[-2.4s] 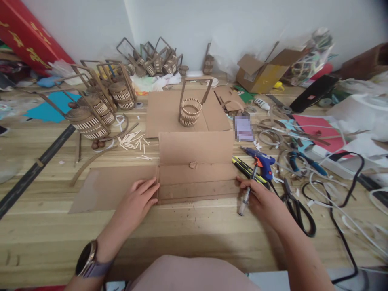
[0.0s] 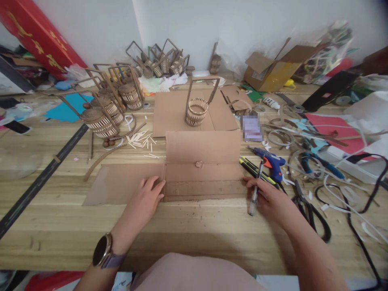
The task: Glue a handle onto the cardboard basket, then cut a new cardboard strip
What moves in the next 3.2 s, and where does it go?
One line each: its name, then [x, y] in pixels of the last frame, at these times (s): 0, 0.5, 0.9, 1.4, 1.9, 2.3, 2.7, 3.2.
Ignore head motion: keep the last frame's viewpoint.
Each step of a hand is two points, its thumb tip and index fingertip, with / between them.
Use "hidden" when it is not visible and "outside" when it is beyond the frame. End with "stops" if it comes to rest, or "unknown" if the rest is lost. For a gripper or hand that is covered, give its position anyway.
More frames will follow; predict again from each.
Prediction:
left hand: [159, 192]/[164, 183] [159, 192]/[164, 183] [161, 193]/[168, 186] [168, 195]/[181, 185] [166, 194]/[181, 186] [167, 192]/[181, 188] [175, 185]/[198, 186] [172, 188]/[209, 184]

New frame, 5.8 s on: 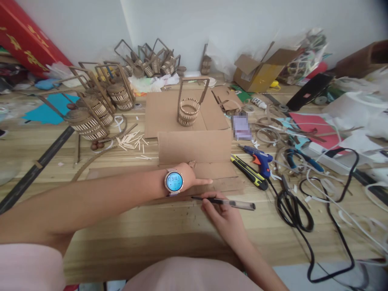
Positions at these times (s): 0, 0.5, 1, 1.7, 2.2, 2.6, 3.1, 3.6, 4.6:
black and clear pen: [223, 202] [257, 197] [245, 204] [219, 202] [168, 210] [165, 210] [241, 204] [170, 209] hidden
narrow cardboard strip: [202, 188] [201, 188] [200, 187] [200, 188] [200, 189] [199, 189] [198, 188] [199, 187] [194, 187]
left hand: [170, 189]/[211, 183] [171, 188]/[211, 180] [164, 188]/[211, 182] [168, 193]/[158, 191] stops
right hand: [205, 199]/[201, 199] [236, 193]/[234, 194] [234, 196]/[228, 186] [197, 197]/[194, 190] [151, 207]/[144, 207] [150, 207]/[143, 207] [220, 201]/[217, 199] [152, 207]/[145, 206] unknown

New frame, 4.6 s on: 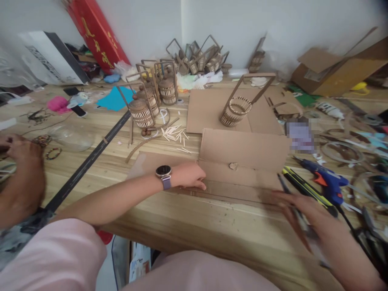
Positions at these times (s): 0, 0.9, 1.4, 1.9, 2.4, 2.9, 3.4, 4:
black and clear pen: hidden [299, 205] [298, 210] [218, 190] [232, 194] [220, 195] [227, 199] [227, 200]
narrow cardboard strip: [236, 191] [236, 174] [228, 180] [190, 182] [195, 183] [192, 185] stops
large creased cardboard sheet with flaps: [224, 168] [228, 161] [244, 171] stops
left hand: [204, 189]/[194, 185] [143, 171]/[140, 166] [152, 180]/[154, 171] [149, 178]/[151, 172] [157, 177]/[160, 172] [153, 181]/[158, 176] [151, 184]/[157, 179] [150, 185]/[156, 180]

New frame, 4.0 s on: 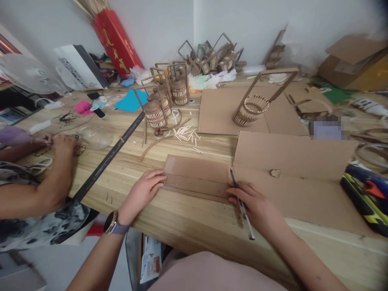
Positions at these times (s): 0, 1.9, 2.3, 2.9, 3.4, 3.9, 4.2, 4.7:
black and clear pen: [241, 203] [239, 203] [239, 203] [258, 200] [195, 198] [173, 194] [169, 193] [187, 196]
narrow cardboard strip: [202, 187] [212, 188] [211, 189] [206, 189] stops
right hand: [231, 196]/[225, 194] [232, 196]/[224, 195] [231, 197]/[224, 194] [238, 190]/[227, 177] [182, 197]/[176, 195] [166, 195]/[156, 190] [165, 194]/[156, 189] unknown

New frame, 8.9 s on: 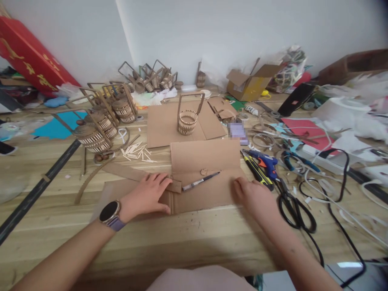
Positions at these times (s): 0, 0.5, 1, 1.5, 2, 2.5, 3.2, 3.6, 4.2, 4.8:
black and clear pen: [201, 181] [201, 181] [205, 177] [195, 171] [147, 164] [140, 166] stops
yellow and black utility knife: [258, 171] [251, 165] [257, 168] [267, 186] [251, 200] [246, 219] [244, 221] [216, 201] [251, 195] [250, 195]
left hand: [168, 209]/[171, 183] [178, 187]/[180, 179] [190, 183]/[190, 185] [177, 179]/[179, 179] [150, 176]/[145, 168] [195, 216]/[193, 191] [194, 209]/[191, 185] [197, 193]/[197, 177] [198, 194]/[200, 179] [198, 194]/[200, 179]
right hand: [239, 181]/[240, 186] [250, 169]/[257, 168] [251, 170]/[254, 169] [262, 174]/[257, 177] [243, 190]/[239, 186] [237, 211]/[230, 204] [228, 213]/[230, 214] [216, 203]/[218, 204] [210, 203]/[204, 200] [213, 202]/[203, 201]

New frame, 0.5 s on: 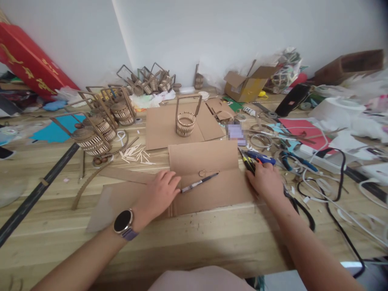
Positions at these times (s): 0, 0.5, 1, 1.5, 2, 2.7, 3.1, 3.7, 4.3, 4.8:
black and clear pen: [199, 182] [203, 178] [193, 173] [145, 166] [139, 168] stops
large creased cardboard sheet with flaps: [194, 176] [194, 176] [194, 176] [194, 176] [190, 180] [187, 178] [189, 183] [186, 179] stops
yellow and black utility knife: [250, 166] [256, 169] [265, 187] [249, 200] [245, 220] [242, 222] [215, 202] [249, 196] [248, 196] [245, 195]
left hand: [177, 189]/[179, 180] [189, 185]/[189, 187] [175, 181]/[177, 181] [148, 178]/[144, 170] [194, 218]/[192, 193] [193, 211]/[190, 186] [196, 194]/[196, 179] stops
right hand: [248, 170]/[255, 168] [250, 171]/[253, 169] [259, 174]/[255, 177] [241, 191]/[238, 187] [235, 212]/[229, 205] [227, 215]/[228, 215] [214, 204]/[216, 205] [209, 204]/[203, 202] [212, 203]/[202, 203] [213, 202]/[200, 203]

